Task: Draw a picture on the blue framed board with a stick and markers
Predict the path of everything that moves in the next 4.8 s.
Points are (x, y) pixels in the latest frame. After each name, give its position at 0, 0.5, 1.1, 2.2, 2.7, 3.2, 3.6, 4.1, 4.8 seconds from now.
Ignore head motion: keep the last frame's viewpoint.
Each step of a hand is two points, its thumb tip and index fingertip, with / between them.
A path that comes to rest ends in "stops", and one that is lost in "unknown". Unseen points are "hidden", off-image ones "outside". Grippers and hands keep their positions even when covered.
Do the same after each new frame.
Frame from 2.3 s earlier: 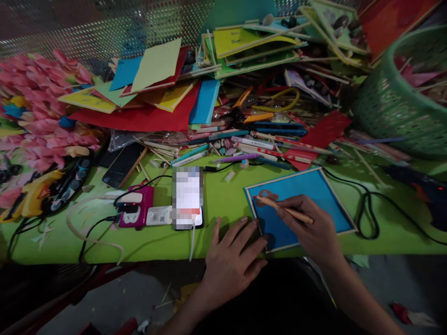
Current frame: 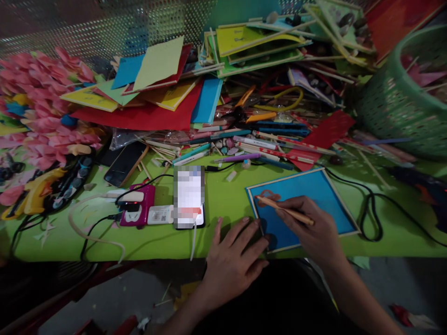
orange marker pen: (285, 210) (283, 209) (284, 211) (288, 211) (309, 211) (342, 217) (340, 213) (312, 194) (298, 198)
left hand: (266, 257)/(268, 240) (267, 258)/(269, 241) (267, 258)/(268, 240) (265, 257)/(268, 240) (266, 255)/(268, 240) (263, 255)/(268, 235) (260, 247)/(264, 228) (264, 248)/(268, 232) (266, 248)/(269, 232)
right hand: (278, 209)/(279, 210) (276, 208)/(276, 208) (278, 209)/(278, 210) (281, 209)/(282, 209) (302, 205)/(305, 207) (333, 213)/(329, 208) (335, 213)/(328, 207) (302, 192)/(303, 194) (288, 198)/(292, 198)

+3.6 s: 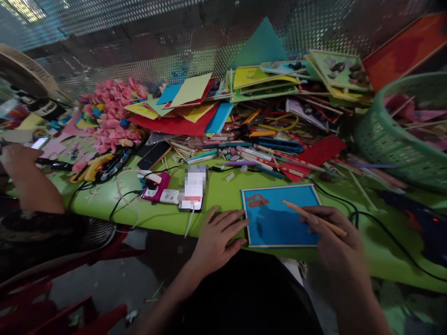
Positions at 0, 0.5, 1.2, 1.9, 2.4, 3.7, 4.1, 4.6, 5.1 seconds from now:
orange marker pen: (314, 218) (290, 197) (279, 200) (276, 200) (278, 199) (289, 200) (291, 202) (285, 203) (293, 199)
right hand: (308, 215)/(307, 212) (282, 194)/(285, 197) (270, 198)/(276, 200) (267, 198)/(273, 201) (270, 197)/(274, 200) (281, 197)/(285, 200) (282, 199)/(286, 203) (276, 200)/(280, 203) (283, 195)/(287, 197)

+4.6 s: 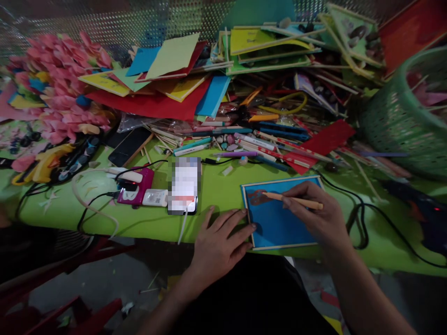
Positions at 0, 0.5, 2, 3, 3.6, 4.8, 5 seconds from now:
orange marker pen: (293, 200) (303, 196) (304, 204) (311, 202) (306, 203) (299, 205) (299, 205)
right hand: (282, 197)/(286, 199) (292, 192)/(295, 193) (297, 199)/(301, 199) (306, 200)/(308, 195) (301, 199)/(301, 197) (293, 201)/(295, 199) (293, 201)/(294, 199)

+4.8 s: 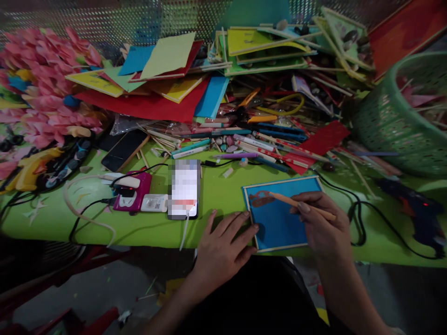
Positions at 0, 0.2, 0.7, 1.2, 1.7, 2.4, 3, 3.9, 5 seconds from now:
orange marker pen: (301, 206) (301, 206) (300, 205) (295, 204) (295, 204) (298, 207) (292, 206) (294, 207) (313, 208)
right hand: (295, 201)/(296, 199) (296, 202)/(296, 200) (294, 202)/(294, 199) (288, 201)/(287, 200) (287, 201)/(286, 202) (292, 203)/(291, 205) (285, 204)/(286, 207) (287, 203)/(287, 206) (305, 205)/(306, 204)

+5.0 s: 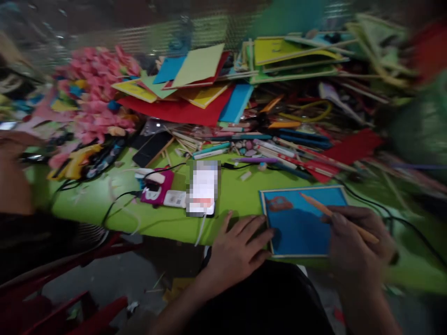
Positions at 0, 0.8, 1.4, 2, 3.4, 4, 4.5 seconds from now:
orange marker pen: (339, 219) (443, 249) (355, 228) (370, 227) (404, 243) (397, 241) (395, 234)
left hand: (271, 251)/(274, 233) (267, 241)/(277, 229) (271, 245)/(276, 230) (272, 245)/(276, 227) (260, 234)/(264, 220) (264, 239)/(266, 222) (253, 227)/(266, 216)
right hand: (329, 214)/(331, 214) (442, 249)/(445, 246) (347, 225)/(348, 220) (366, 222)/(364, 219) (424, 254)/(403, 239) (405, 248)/(402, 245) (410, 250)/(402, 243)

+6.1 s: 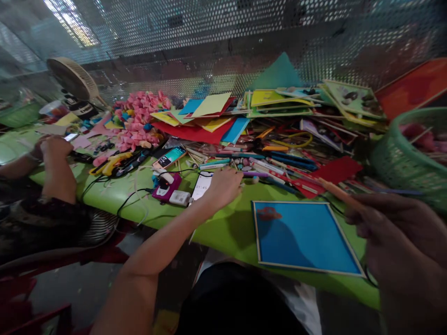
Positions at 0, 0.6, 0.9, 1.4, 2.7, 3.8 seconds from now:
orange marker pen: hidden (306, 200) (298, 207) (296, 207) (293, 206) (278, 163)
small translucent marker cap: hidden (256, 181) (263, 189) (272, 195) (272, 196) hidden
left hand: (240, 185)/(240, 183) (256, 177)/(255, 176) (263, 184)/(259, 182) (275, 192)/(270, 190) (264, 200)/(262, 190) (259, 220)/(259, 241)

